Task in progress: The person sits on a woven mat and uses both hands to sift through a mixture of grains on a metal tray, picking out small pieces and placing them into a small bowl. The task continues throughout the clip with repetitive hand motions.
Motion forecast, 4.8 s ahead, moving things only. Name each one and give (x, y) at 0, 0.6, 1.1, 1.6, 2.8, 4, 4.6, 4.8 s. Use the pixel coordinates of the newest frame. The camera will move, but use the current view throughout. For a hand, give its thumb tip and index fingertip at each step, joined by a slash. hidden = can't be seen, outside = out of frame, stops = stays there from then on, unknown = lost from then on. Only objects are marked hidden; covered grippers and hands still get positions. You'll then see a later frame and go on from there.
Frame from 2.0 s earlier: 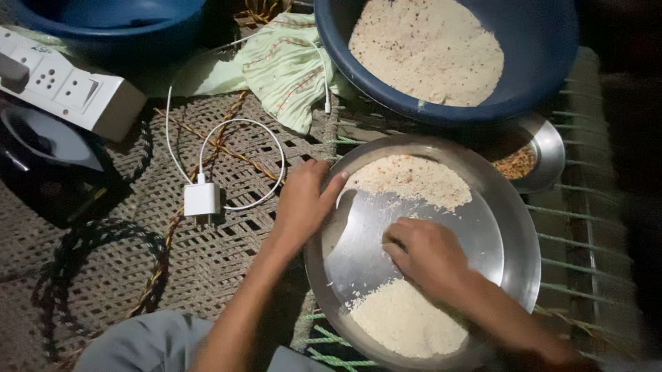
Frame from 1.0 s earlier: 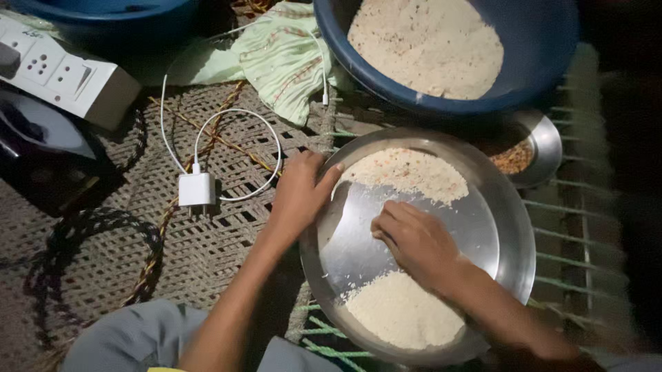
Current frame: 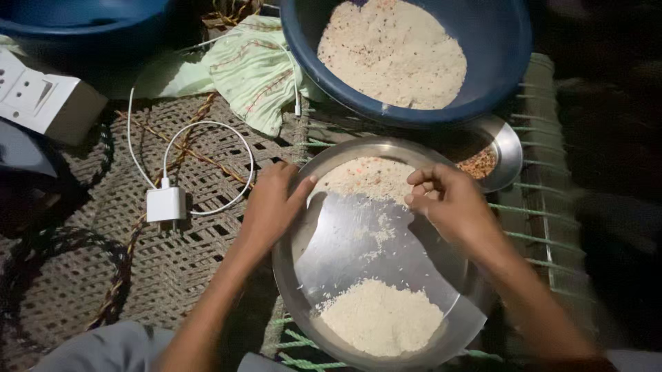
left hand: (312, 179)/(295, 182) (313, 177)/(299, 175) (309, 176)/(298, 173) (309, 177)/(297, 176) (313, 172)/(288, 152) (322, 194)/(277, 150) (322, 193)/(284, 152) (323, 193)/(284, 152)
right hand: (408, 200)/(410, 184) (498, 135)/(517, 132) (365, 265)/(366, 261) (364, 263)/(369, 262) (470, 196)/(485, 198) (423, 251)/(381, 224) (418, 242)/(380, 219) (411, 247)/(384, 237)

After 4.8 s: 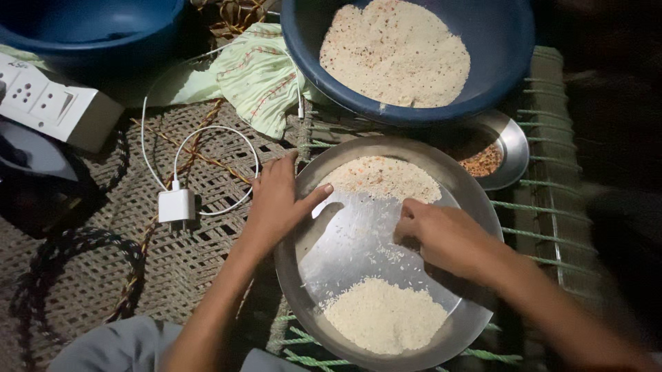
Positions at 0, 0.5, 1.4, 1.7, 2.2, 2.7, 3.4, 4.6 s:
left hand: (331, 192)/(293, 151) (330, 192)/(293, 155) (333, 189)/(295, 151) (331, 188)/(295, 152) (327, 188)/(293, 155) (326, 190)/(293, 156) (291, 163)/(279, 158) (316, 171)/(316, 158)
right hand: (419, 245)/(392, 235) (395, 234)/(396, 227) (478, 161)/(489, 154) (473, 189)/(460, 173) (411, 244)/(427, 238) (427, 252)/(442, 250) (404, 231)/(390, 223) (311, 237)/(299, 227)

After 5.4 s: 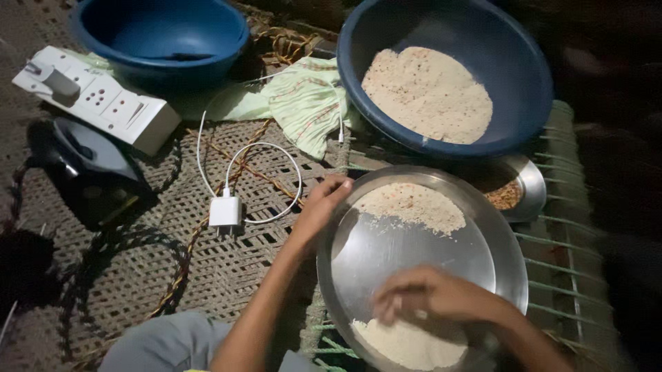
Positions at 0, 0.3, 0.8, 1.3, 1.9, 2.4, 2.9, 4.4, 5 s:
left hand: (349, 184)/(354, 185) (350, 187)/(355, 187) (345, 180)/(353, 184) (335, 172)/(344, 181) (334, 171)/(344, 181) (396, 218)/(398, 193) (413, 242)/(408, 228) (332, 176)/(330, 174) (330, 179)/(329, 185)
right hand: (393, 294)/(378, 292) (413, 238)/(397, 218) (416, 240)/(398, 226) (384, 248)/(370, 228) (429, 248)/(432, 236) (410, 253)/(409, 233) (420, 261)/(404, 241) (379, 305)/(383, 299) (385, 342)/(383, 326)

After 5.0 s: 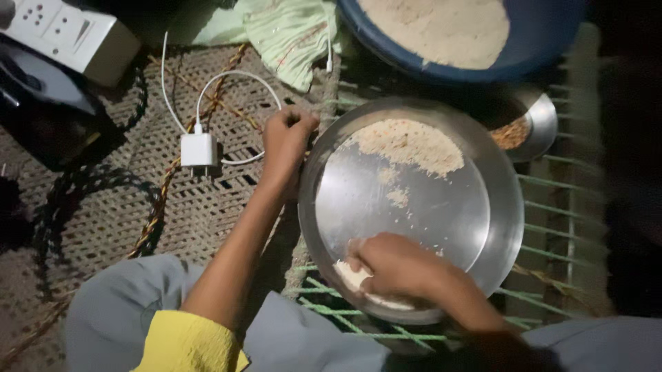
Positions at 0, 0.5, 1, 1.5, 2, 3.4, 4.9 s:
left hand: (313, 119)/(312, 125) (312, 123)/(311, 130) (316, 124)/(312, 127) (317, 127)/(313, 129) (316, 124)/(313, 130) (334, 122)/(334, 131) (341, 140)/(341, 131)
right hand: (362, 287)/(362, 272) (363, 243)/(362, 235) (347, 241)/(350, 238) (342, 246)/(345, 237) (337, 226)/(344, 233) (543, 120)/(558, 115) (474, 189)/(508, 149)

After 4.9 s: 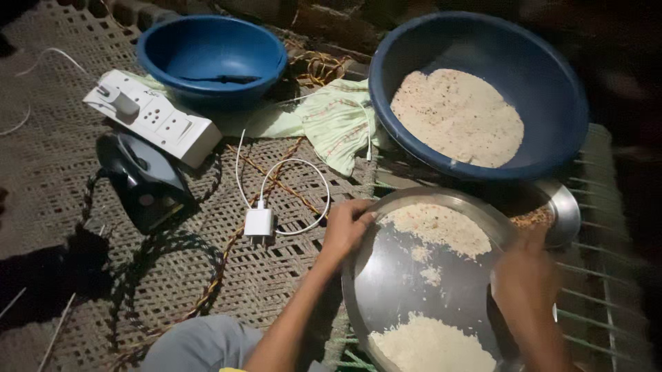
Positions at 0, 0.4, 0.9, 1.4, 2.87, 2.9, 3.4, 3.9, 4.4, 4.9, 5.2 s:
large round steel tray: (445, 290) (442, 289) (445, 290) (420, 301) (437, 281) stops
left hand: (374, 215)/(374, 206) (374, 215)/(374, 207) (374, 217)/(375, 206) (361, 213)/(363, 211) (367, 209)/(368, 209) (366, 208)/(367, 209) (366, 204)/(367, 206) (363, 200)/(363, 203) (357, 200)/(359, 204) stops
right hand: (506, 264)/(535, 226) (505, 273)/(519, 270) (525, 255)/(542, 250) (511, 259)/(519, 266) (467, 243)/(467, 242) (461, 247)/(460, 246) (431, 278)/(437, 278) (515, 231)/(524, 235) (475, 258)/(475, 252) (436, 271)/(437, 266) (438, 270)/(441, 267)

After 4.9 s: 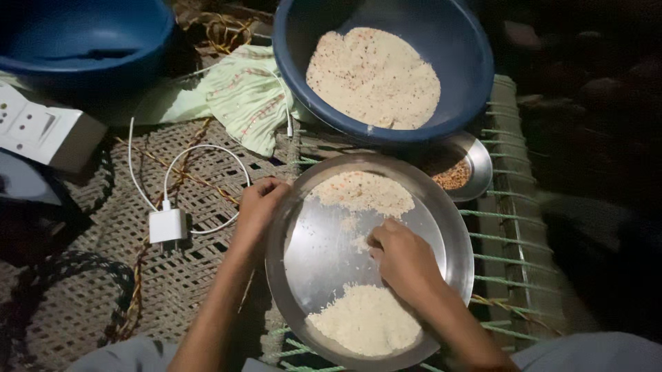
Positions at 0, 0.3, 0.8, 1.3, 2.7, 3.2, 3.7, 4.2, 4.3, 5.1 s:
right hand: (373, 251)/(374, 246) (377, 249)/(379, 245) (370, 247)/(378, 244) (366, 244)/(377, 243) (363, 273)/(375, 272) (363, 272)/(374, 268) (380, 276)/(381, 267) (379, 272)/(386, 268) (383, 271)/(388, 269) (464, 171)/(465, 169)

